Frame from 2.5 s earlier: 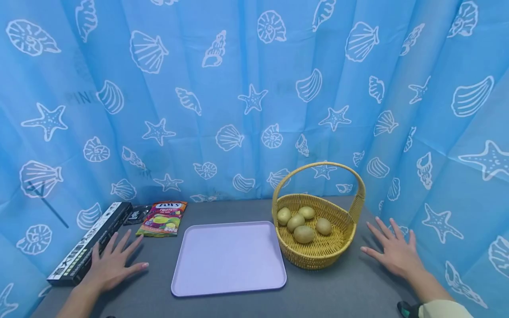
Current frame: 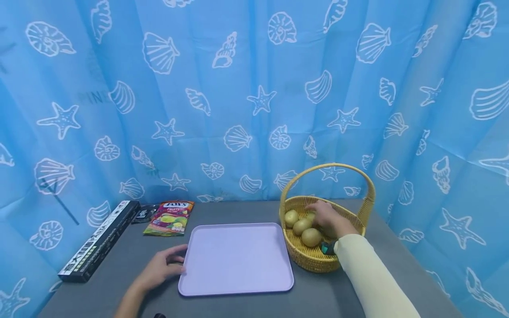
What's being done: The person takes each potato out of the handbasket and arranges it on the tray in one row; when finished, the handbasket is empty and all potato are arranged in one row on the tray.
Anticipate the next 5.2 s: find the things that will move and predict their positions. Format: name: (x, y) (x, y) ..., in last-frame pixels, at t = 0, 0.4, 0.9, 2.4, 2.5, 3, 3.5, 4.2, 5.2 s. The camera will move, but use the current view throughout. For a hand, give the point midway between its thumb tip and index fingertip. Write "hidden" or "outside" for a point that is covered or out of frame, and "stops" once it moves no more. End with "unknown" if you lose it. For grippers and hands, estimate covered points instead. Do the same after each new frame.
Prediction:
yellow-brown potato: (311, 217) (311, 218) (310, 210) (226, 250) (219, 253) (198, 254) (193, 257) stops
right hand: (317, 218) (316, 221) (310, 212) (225, 253) (218, 255) (199, 255) (198, 257) (234, 251) (301, 212)

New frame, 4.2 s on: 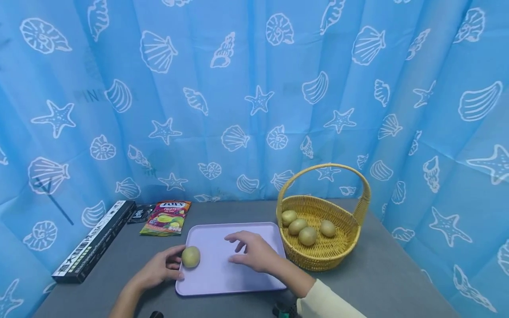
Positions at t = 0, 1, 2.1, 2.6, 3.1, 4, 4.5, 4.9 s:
yellow-brown potato: (289, 217) (289, 217) (288, 216) (293, 209) (290, 220) (225, 248) (209, 255) (208, 255)
right hand: (232, 250) (298, 212) (290, 216) (295, 209) (291, 220) (226, 246) (210, 252) (209, 253)

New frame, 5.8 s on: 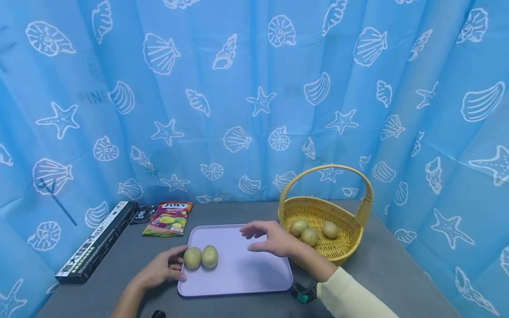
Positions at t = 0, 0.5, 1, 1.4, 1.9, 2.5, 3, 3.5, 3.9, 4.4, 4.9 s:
yellow-brown potato: (299, 228) (299, 228) (299, 228) (297, 228) (299, 219) (295, 223) (269, 236) (244, 247) (231, 250) (225, 254) (226, 256)
right hand: (248, 239) (289, 226) (294, 220) (298, 230) (299, 220) (291, 225) (264, 239) (242, 250) (228, 253) (222, 255) (226, 257)

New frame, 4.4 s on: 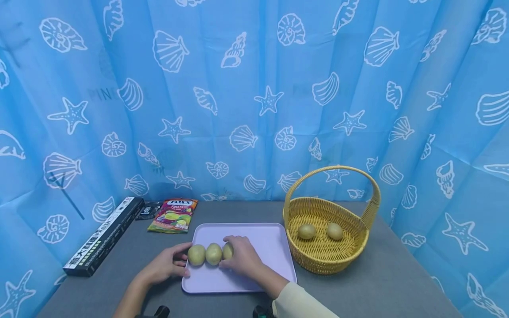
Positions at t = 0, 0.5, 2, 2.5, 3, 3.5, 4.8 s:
brown potato: (306, 231) (306, 231) (306, 231) (306, 231) (307, 231) (304, 222) (254, 249)
right hand: (226, 253) (230, 256) (297, 223) (301, 227) (304, 234) (303, 222) (256, 251)

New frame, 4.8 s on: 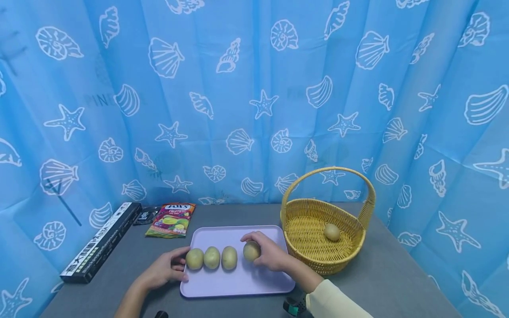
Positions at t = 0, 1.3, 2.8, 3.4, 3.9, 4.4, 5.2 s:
brown potato: (332, 232) (332, 232) (333, 233) (321, 226) (302, 224) (271, 241) (262, 255)
right hand: (254, 253) (252, 246) (324, 230) (321, 229) (302, 223) (271, 239) (263, 253)

